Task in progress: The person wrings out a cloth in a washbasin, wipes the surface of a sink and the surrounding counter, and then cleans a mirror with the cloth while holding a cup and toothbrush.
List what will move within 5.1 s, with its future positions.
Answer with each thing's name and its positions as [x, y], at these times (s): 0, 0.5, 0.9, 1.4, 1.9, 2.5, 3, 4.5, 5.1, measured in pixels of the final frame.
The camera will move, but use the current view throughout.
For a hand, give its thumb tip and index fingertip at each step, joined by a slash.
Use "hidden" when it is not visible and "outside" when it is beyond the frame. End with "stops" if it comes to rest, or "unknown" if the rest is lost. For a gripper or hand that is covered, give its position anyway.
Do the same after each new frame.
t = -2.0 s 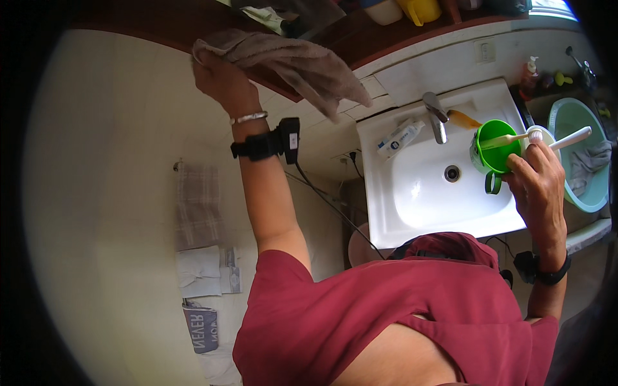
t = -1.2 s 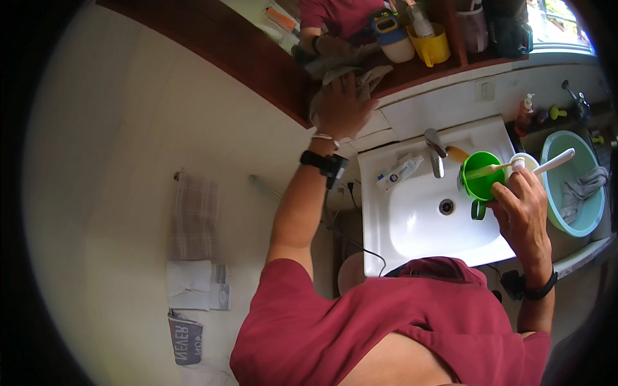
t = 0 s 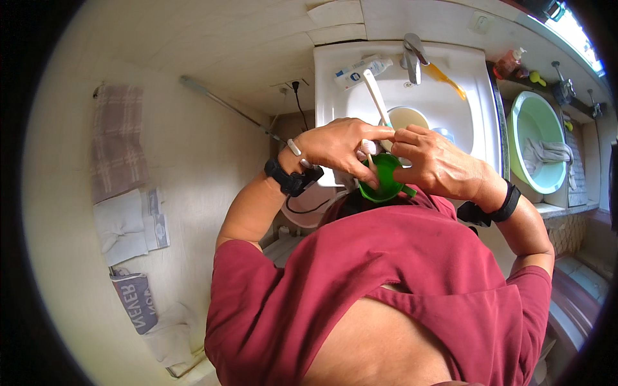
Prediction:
grey-brown cloth: hidden hidden hidden hidden [417, 139] hidden outside hidden outside
green cup with toothbrush: [382, 179] [377, 181] [372, 166] [409, 128] [327, 119] [288, 177] [286, 164] [295, 176] [291, 175]
pale blue mug with toothbrush: [407, 125] [400, 131] [393, 115] [406, 64] [304, 76] [265, 157] [264, 143] [278, 151] [277, 148]
left hand: [375, 181]/[394, 146] [363, 176]/[372, 161] [368, 139]/[376, 133] [392, 106]/[404, 86] [307, 106]/[303, 101] [271, 171]/[271, 168] [270, 160]/[268, 154] [280, 170]/[279, 163] [277, 166]/[277, 157]
right hand: [411, 184]/[409, 174] [404, 185]/[403, 177] [409, 163]/[396, 153] [391, 148]/[383, 124] [411, 138]/[417, 132] unknown

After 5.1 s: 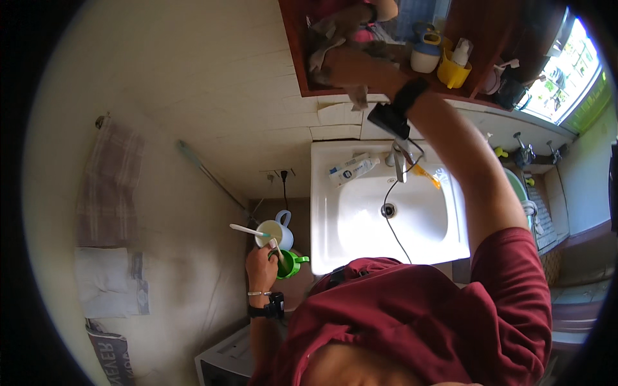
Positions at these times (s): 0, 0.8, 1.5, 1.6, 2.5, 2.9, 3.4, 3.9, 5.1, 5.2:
grey-brown cloth: [333, 60] [367, 76] [355, 81] [330, 81] [357, 94] hidden hidden outside [333, 68] [330, 69]
green cup with toothbrush: [288, 263] [285, 266] [283, 266] [286, 264] [299, 262] [290, 259] [295, 248] [291, 250] [306, 240] [307, 238]
pale blue mug with toothbrush: [274, 236] [273, 239] [271, 238] [276, 233] [290, 230] [274, 232] [282, 221] [280, 222] [307, 192] [309, 189]
left hand: [274, 254]/[274, 245] [273, 258]/[273, 251] [271, 256]/[271, 249] [272, 252]/[272, 245] [288, 250]/[288, 241] [277, 251]/[276, 242] [283, 238]/[281, 235] [280, 241]/[279, 233] [292, 221]/[300, 206] [295, 219]/[303, 205]
right hand: [327, 74]/[333, 73] [366, 71]/[366, 68] [361, 88]/[360, 86] [331, 83]/[326, 79] [344, 73]/[340, 71] unknown

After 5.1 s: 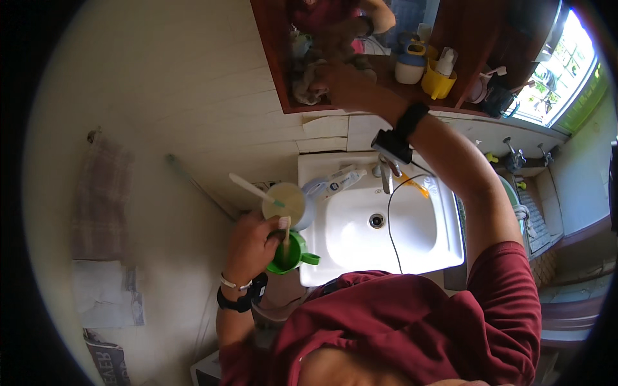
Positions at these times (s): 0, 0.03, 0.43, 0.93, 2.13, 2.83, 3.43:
grey-brown cloth: [314, 82] [311, 83] [421, 168] [435, 228] [429, 232] [440, 238] [441, 233]
green cup with toothbrush: [288, 252] [288, 250] [310, 179] [332, 92] [346, 80] stops
pale blue mug with toothbrush: [288, 206] [290, 203] [326, 118] [305, 63] [303, 73] stops
yellow cup with small bottle: [438, 81] [438, 81] [438, 81] [438, 81] [438, 81] [438, 81] [426, 81]
left hand: [274, 234]/[281, 220] [277, 232]/[284, 218] [305, 151]/[315, 135] [318, 81]/[309, 86] [365, 95]/[319, 56] [426, 92]/[419, 70] [404, 81]/[400, 71]
right hand: [333, 86]/[319, 82] [332, 91]/[318, 89] [428, 164]/[413, 164] [443, 230]/[433, 225] [433, 234]/[426, 236] [444, 238]/[437, 239] [446, 233]/[438, 235]

